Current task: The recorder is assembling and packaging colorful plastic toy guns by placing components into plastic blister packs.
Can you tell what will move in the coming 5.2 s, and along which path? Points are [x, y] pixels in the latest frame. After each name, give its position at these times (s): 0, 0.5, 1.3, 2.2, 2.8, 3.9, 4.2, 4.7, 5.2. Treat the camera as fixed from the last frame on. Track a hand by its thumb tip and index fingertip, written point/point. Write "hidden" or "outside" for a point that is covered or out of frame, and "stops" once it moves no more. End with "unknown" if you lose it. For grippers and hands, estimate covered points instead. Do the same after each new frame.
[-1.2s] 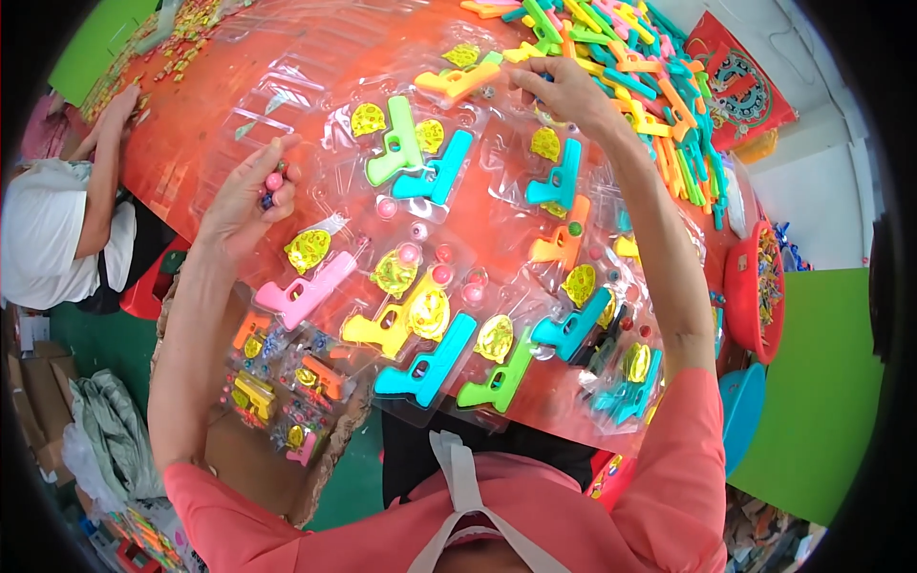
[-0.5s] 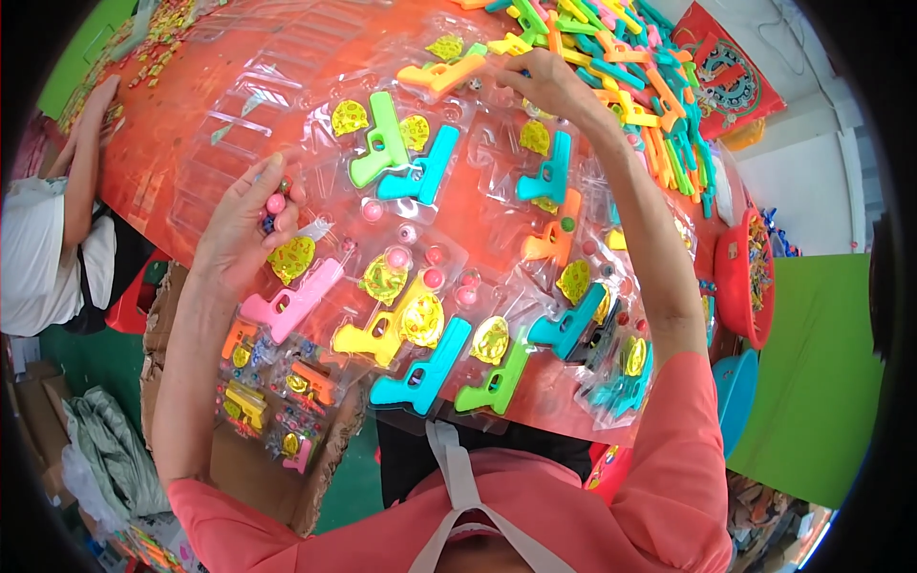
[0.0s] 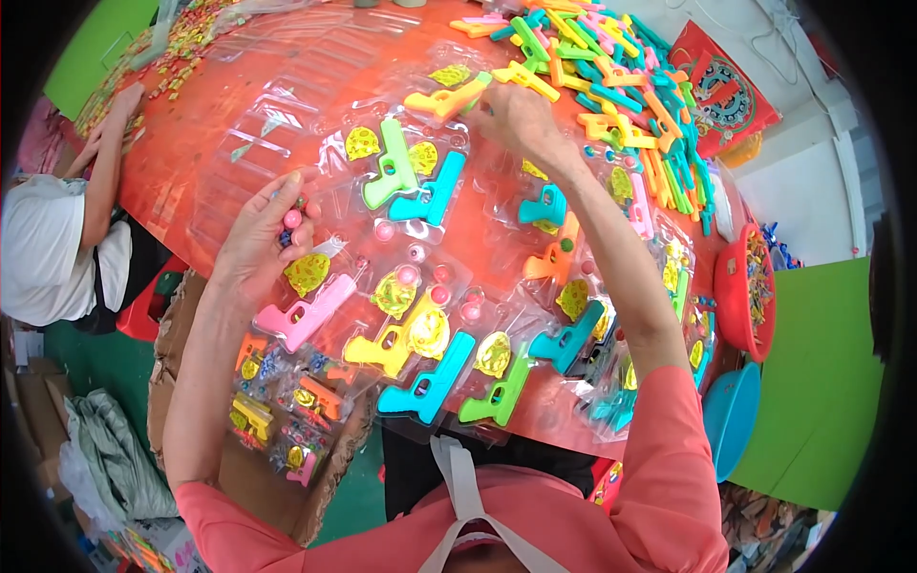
handful of small colored marbles: [291, 225] [325, 143] [355, 78] [298, 104] [263, 172] [351, 252] [360, 272] [330, 173] [356, 135]
blister pack with light green toy gun and yellow badge: [390, 163] [390, 163] [390, 163] [390, 163] [390, 163] [485, 242] [507, 262] stops
left hand: [293, 178]/[317, 174] [338, 96]/[349, 108] [366, 43]/[369, 53] [323, 92]/[329, 96] [295, 157]/[285, 181] [394, 259]/[388, 266] [405, 278]/[399, 282] [349, 173]/[361, 174] [382, 106]/[384, 107]
right hand: [475, 115]/[493, 110] [491, 55]/[497, 61] [455, 31]/[461, 42] [360, 83]/[367, 89] [362, 52]/[359, 67] [507, 222]/[517, 229] [542, 230]/[544, 232] [451, 133]/[457, 116] [517, 190]/[514, 177]

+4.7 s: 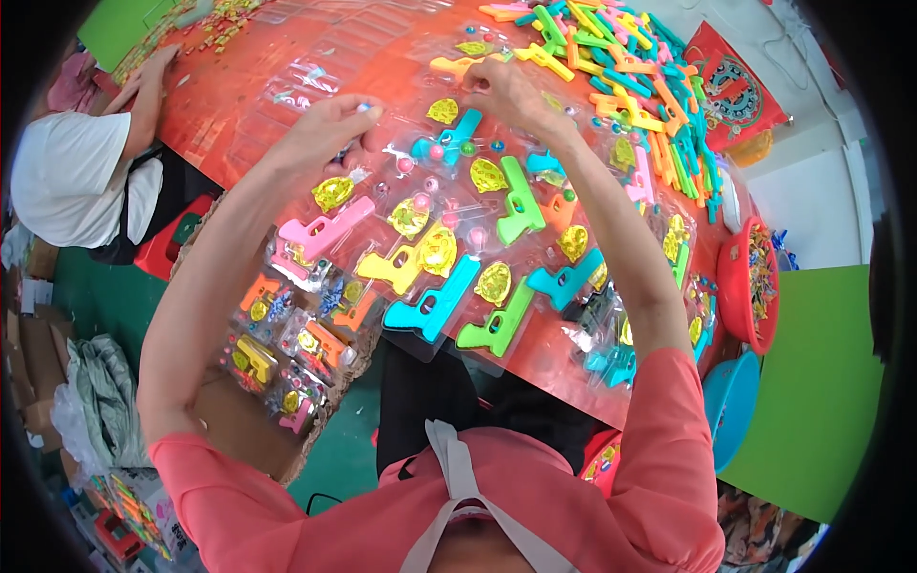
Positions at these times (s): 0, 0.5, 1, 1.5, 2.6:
handful of small colored marbles: [361, 112] [384, 92] [416, 99] [417, 94] hidden
left hand: [377, 111]/[387, 116] [410, 70]/[411, 72] [437, 71]/[442, 79] [436, 73]/[443, 73] [755, 392]/[749, 370]
right hand: [468, 96]/[474, 82] [521, 141]/[519, 130] [483, 103]/[488, 101] [493, 138]/[496, 146] [705, 411]/[718, 398]

